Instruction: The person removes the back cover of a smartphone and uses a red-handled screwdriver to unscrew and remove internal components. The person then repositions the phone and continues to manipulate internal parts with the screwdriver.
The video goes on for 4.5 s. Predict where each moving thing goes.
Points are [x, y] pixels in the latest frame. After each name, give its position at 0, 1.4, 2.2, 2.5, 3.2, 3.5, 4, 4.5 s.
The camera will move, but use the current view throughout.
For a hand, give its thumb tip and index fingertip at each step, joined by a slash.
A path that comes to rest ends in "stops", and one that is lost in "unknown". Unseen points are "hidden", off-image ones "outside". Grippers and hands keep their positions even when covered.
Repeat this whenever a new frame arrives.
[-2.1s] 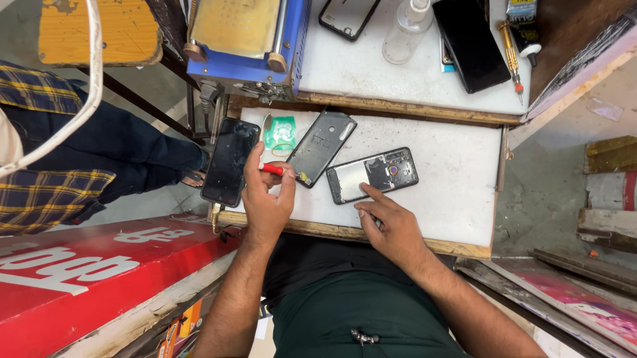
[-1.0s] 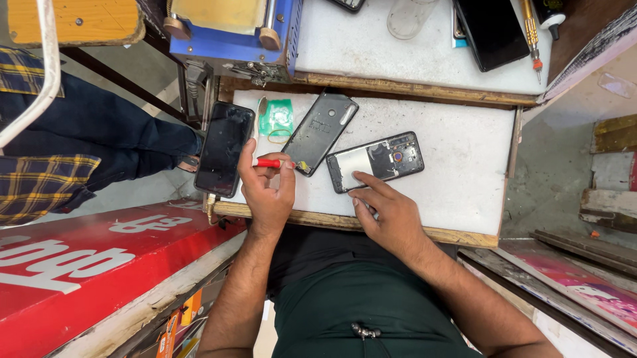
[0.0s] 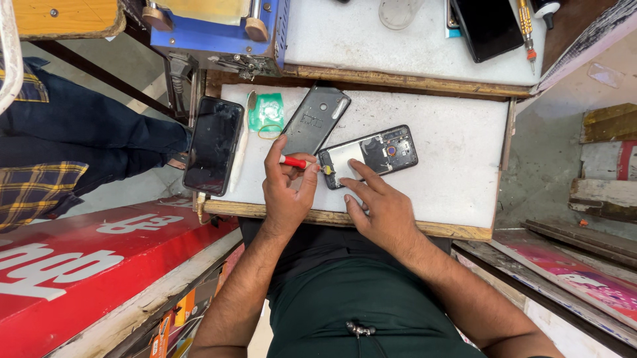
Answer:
red-handled screwdriver: [300, 163] hidden [326, 168] [322, 167] hidden hidden hidden [331, 160]
left hand: [313, 168]/[285, 139] [340, 173]/[357, 147] [339, 167]/[328, 143] [335, 167]/[323, 143] [340, 186]/[361, 168] [339, 189]/[360, 175] [334, 180]/[356, 162] [334, 165]/[337, 140]
right hand: [347, 199]/[342, 180] [352, 201]/[348, 190] [350, 200]/[347, 188] [350, 200]/[347, 188] [353, 199]/[352, 186] [389, 274]/[386, 280] outside/[475, 339] [476, 345]/[470, 344]

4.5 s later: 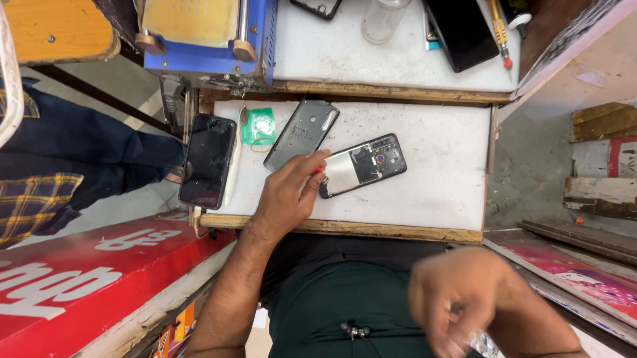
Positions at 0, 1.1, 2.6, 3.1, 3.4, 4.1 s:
red-handled screwdriver: [320, 171] [309, 177] [276, 186] [299, 201] [316, 203] [347, 163]
left hand: [323, 176]/[324, 152] [314, 182]/[299, 151] [285, 193]/[255, 165] [307, 202]/[283, 189] [322, 205]/[307, 196] [355, 164]/[344, 150]
right hand: [464, 347]/[459, 347] [335, 194]/[334, 184] [318, 202]/[322, 194] [324, 206]/[327, 195] [335, 208]/[334, 196] [403, 160]/[399, 147]

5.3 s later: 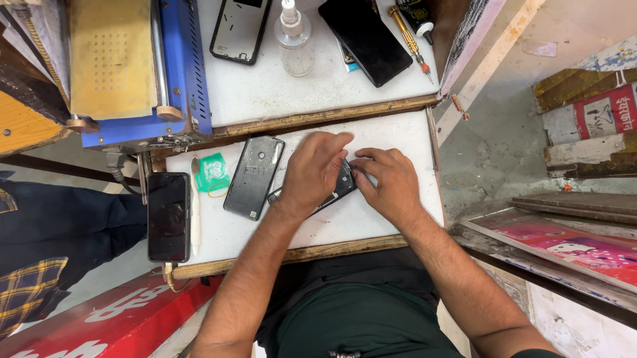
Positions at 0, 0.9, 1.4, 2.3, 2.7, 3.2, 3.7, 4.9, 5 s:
red-handled screwdriver: hidden hidden [312, 143] [273, 173] [272, 175] [265, 174] [274, 188] [314, 194] [315, 193]
left hand: [346, 153]/[353, 129] [343, 149]/[352, 124] [322, 147]/[310, 116] [284, 176]/[264, 151] [284, 177]/[263, 155] [274, 176]/[250, 156] [289, 192]/[258, 170] [323, 195]/[310, 179] [323, 195]/[312, 179]
right hand: [356, 175]/[354, 166] [356, 173]/[351, 163] [355, 175]/[352, 164] [305, 185]/[304, 177] [302, 182]/[301, 173] [323, 181]/[329, 178] [328, 185]/[327, 186] [399, 146]/[377, 134] [399, 145]/[379, 135]

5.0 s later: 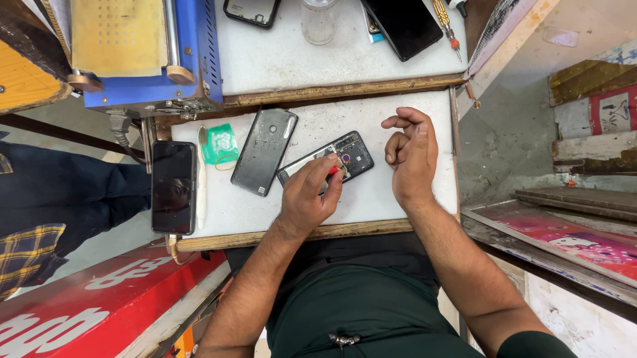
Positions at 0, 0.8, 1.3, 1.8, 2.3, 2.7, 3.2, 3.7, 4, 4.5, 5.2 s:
red-handled screwdriver: [333, 170] hidden hidden hidden hidden hidden [218, 132] [227, 139] [269, 145] [296, 130] [293, 128]
left hand: [340, 173]/[333, 155] [356, 171]/[375, 150] [353, 170]/[372, 153] [361, 172]/[383, 160] [357, 171]/[382, 163] [342, 170]/[355, 153] [229, 130]/[193, 104] [239, 135]/[198, 112] [281, 148]/[246, 121] [310, 134]/[282, 103] [307, 131]/[277, 100]
right hand: [425, 125]/[402, 114] [423, 124]/[396, 119] [412, 126]/[385, 128] [399, 135]/[376, 143] [397, 133]/[374, 136] [389, 131]/[367, 137] [382, 135]/[362, 143] [372, 138]/[358, 142] [360, 302]/[369, 300] [363, 142]/[357, 133] [336, 158]/[336, 142]

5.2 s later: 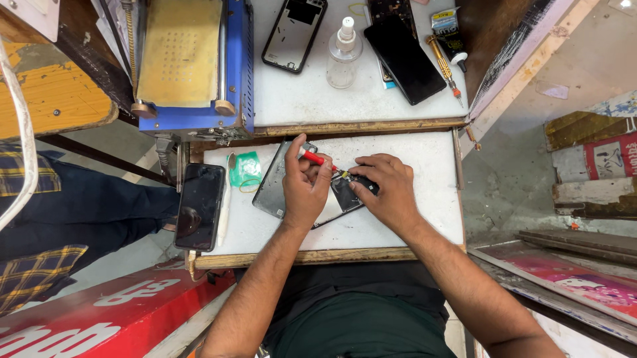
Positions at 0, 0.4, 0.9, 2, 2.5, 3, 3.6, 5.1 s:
red-handled screwdriver: [317, 159] [316, 162] [330, 175] [332, 169] [343, 168] [347, 166] [352, 163] hidden
left hand: [328, 162]/[304, 134] [327, 164]/[303, 137] [340, 179]/[323, 157] [342, 172]/[330, 151] [350, 172]/[345, 149] [358, 174]/[369, 151] [351, 169]/[363, 148] [357, 170]/[371, 147]
right hand: [353, 188]/[353, 174] [351, 184]/[354, 177] [352, 186]/[356, 180] [368, 173]/[361, 158] [376, 169]/[367, 155] [382, 166]/[373, 154] stops

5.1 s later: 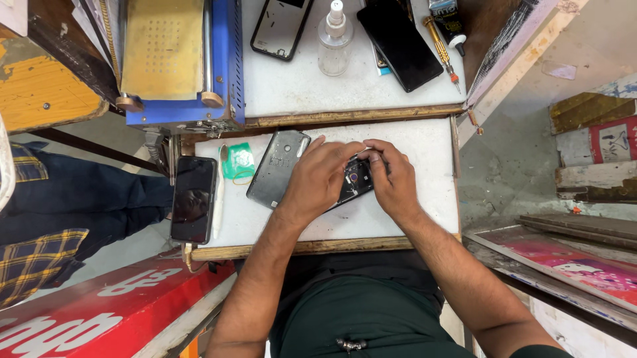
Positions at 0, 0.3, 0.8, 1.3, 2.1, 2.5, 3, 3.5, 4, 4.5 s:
red-handled screwdriver: hidden hidden [240, 167] [238, 173] [330, 170] [347, 165] [357, 171] hidden hidden hidden
left hand: [347, 161]/[360, 139] [352, 168]/[363, 143] [256, 165]/[219, 147] [254, 173]/[213, 154] [348, 176]/[318, 144] [365, 173]/[338, 138] [374, 180]/[354, 148] [378, 191]/[405, 179] [384, 192]/[402, 174] [379, 189]/[400, 175]
right hand: [373, 153]/[365, 143] [373, 154]/[366, 145] [375, 160]/[369, 147] [380, 155]/[372, 145] [394, 157]/[384, 146] stops

